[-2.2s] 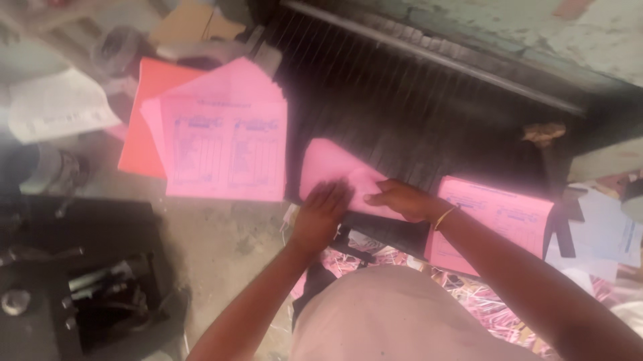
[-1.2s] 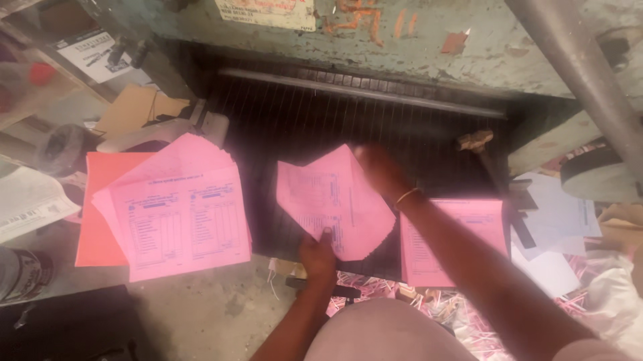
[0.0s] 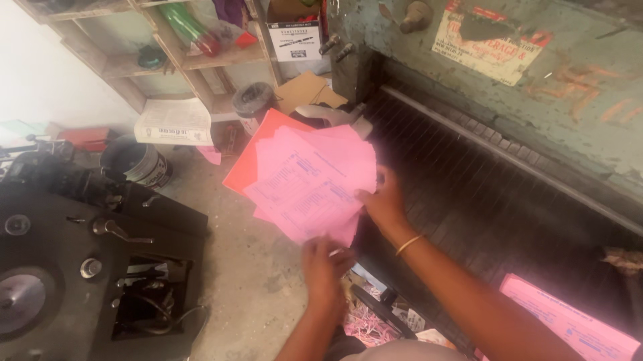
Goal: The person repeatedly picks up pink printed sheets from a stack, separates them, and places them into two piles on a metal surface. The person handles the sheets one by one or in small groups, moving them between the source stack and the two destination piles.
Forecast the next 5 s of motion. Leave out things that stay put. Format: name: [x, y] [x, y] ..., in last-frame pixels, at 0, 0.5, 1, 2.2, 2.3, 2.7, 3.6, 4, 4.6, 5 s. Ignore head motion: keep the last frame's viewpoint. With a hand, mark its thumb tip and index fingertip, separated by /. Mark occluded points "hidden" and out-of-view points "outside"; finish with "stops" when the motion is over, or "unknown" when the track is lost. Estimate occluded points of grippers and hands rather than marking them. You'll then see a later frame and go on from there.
bundle of pink printed sheets: [313, 186] [326, 174] stops
bundle of pink printed sheets: [568, 326] [568, 326] [561, 341] [538, 267] [510, 257] [490, 245] [452, 274] [438, 272] [455, 271] [502, 246]
left hand: [325, 237]/[324, 239] [307, 234]/[302, 232] [444, 290]/[439, 278] [457, 255]/[448, 225] [443, 248]/[434, 214] [428, 232]/[423, 220] [402, 260]/[394, 261] [431, 263]/[435, 237] [431, 231]/[442, 201] [445, 228]/[447, 221]
right hand: [356, 191]/[372, 167] [472, 247]/[471, 238] [543, 316]/[548, 300] [544, 296]/[556, 290] [519, 285]/[532, 272] [502, 259]/[517, 247] [453, 249]/[455, 221] [457, 260]/[457, 255] [462, 266]/[463, 257] [507, 252]/[517, 237]

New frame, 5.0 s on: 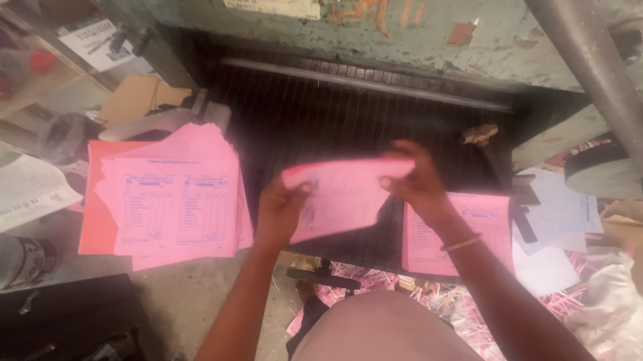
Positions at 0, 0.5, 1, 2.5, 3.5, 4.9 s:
bundle of pink printed sheets: [344, 195] [347, 187] [335, 187] [328, 185] [328, 183] [310, 236]
left hand: [315, 188]/[316, 179] [310, 206]/[305, 194] [314, 233]/[298, 212] [360, 209]/[351, 187] [355, 222]/[346, 198] [293, 241]/[285, 250]
right hand: [376, 182]/[382, 162] [366, 195]/[365, 186] [374, 207]/[381, 198] [359, 198]/[365, 204] [349, 209]/[350, 209] [312, 240]/[306, 215]

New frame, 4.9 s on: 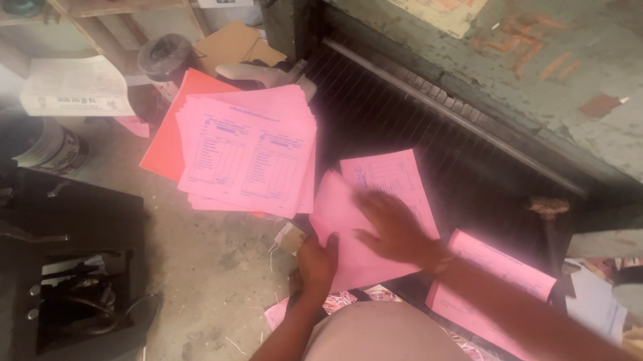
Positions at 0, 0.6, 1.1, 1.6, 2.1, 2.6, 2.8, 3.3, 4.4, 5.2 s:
bundle of pink printed sheets: [357, 236] [356, 232] [361, 220] [367, 225] [379, 203] [380, 211] [375, 213] [381, 200] [393, 248] [397, 208]
left hand: [336, 234]/[323, 239] [332, 238]/[325, 241] [337, 244]/[344, 251] [347, 254]/[354, 246] [377, 221]/[373, 217] [369, 236]/[365, 231] [366, 239]/[361, 232] [367, 230]/[366, 224] [360, 241]/[354, 229] [328, 220]/[324, 203]
right hand: [363, 240]/[366, 214] [350, 236]/[344, 222] [365, 266]/[361, 240] [405, 222]/[398, 219] [428, 254]/[420, 245] [436, 201]/[432, 196] [444, 182]/[441, 181] [458, 210]/[462, 200] [428, 245]/[429, 235] [420, 228]/[416, 222]

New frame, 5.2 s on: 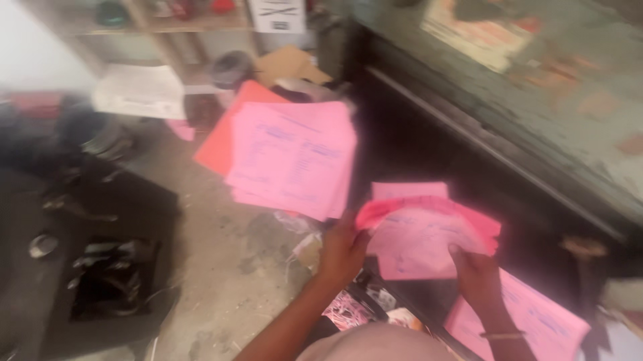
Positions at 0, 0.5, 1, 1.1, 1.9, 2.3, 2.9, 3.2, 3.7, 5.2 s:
bundle of pink printed sheets: [427, 229] [287, 159] [296, 151] stops
bundle of pink printed sheets: [412, 193] [412, 193] [404, 231] [389, 240] [444, 240] [422, 212] [422, 221] [417, 221] [420, 221] [389, 236]
left hand: [360, 229]/[358, 211] [288, 212]/[272, 197] [369, 260]/[360, 255] [373, 259]/[363, 256] [417, 234]/[414, 227] [393, 236]/[385, 218] [453, 277]/[452, 249] [449, 256]/[449, 232] [446, 258]/[450, 236] [377, 232]/[357, 241]
right hand: [450, 251]/[446, 245] [325, 170]/[334, 158] [434, 253]/[454, 226] [424, 261]/[442, 230] [473, 253]/[464, 246] [453, 260]/[447, 255] [457, 263]/[461, 269] [445, 254]/[451, 265] [451, 250]/[453, 257] [438, 291]/[436, 293]

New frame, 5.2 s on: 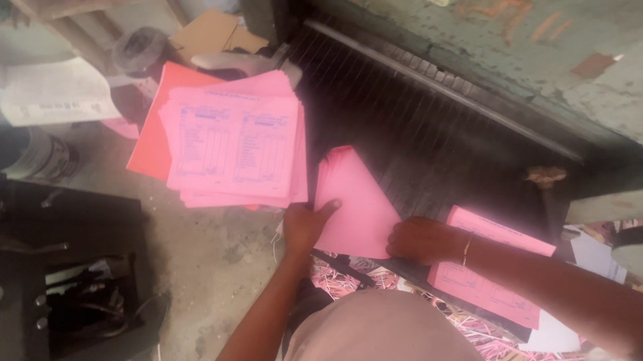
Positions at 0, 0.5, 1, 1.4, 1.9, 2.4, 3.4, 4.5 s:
bundle of pink printed sheets: [354, 206] [348, 225] [354, 232] [355, 228] [360, 217] [364, 213] [398, 199] [387, 187]
left hand: [336, 208]/[319, 220] [331, 219]/[315, 224] [334, 228]/[321, 236] [336, 226]/[325, 233] [338, 250]/[340, 256] [351, 249]/[355, 233] [368, 223]/[365, 217] [390, 255]/[386, 261]
right hand: [405, 251]/[404, 254] [410, 258]/[413, 259] [328, 219]/[326, 184] [343, 209]/[344, 182] [365, 273]/[352, 235] [386, 219]/[379, 213] [447, 165]/[444, 157] [411, 215]/[414, 202]

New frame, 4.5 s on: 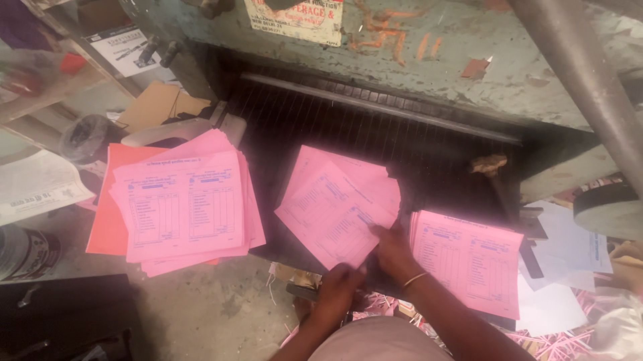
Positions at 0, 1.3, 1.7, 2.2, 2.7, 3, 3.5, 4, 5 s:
bundle of pink printed sheets: [339, 209] [347, 240] [294, 237] [146, 218] [178, 198] stops
bundle of pink printed sheets: [466, 261] [466, 261] [466, 261] [466, 261] [466, 261] [451, 257] [445, 264] [366, 233] [356, 250]
left hand: [359, 273]/[358, 279] [312, 265]/[297, 241] [243, 270]/[231, 258] [185, 259]/[166, 256] [237, 265]/[214, 264] [330, 274]/[321, 255] [364, 268]/[352, 239] [318, 239]/[319, 224] [320, 242]/[320, 235]
right hand: [373, 228]/[375, 215] [389, 248]/[396, 248] [351, 242]/[350, 228] [225, 215]/[225, 198] [459, 238]/[463, 219] [459, 238]/[466, 221] [453, 240]/[461, 230] [400, 230]/[407, 199] [371, 223]/[368, 215]

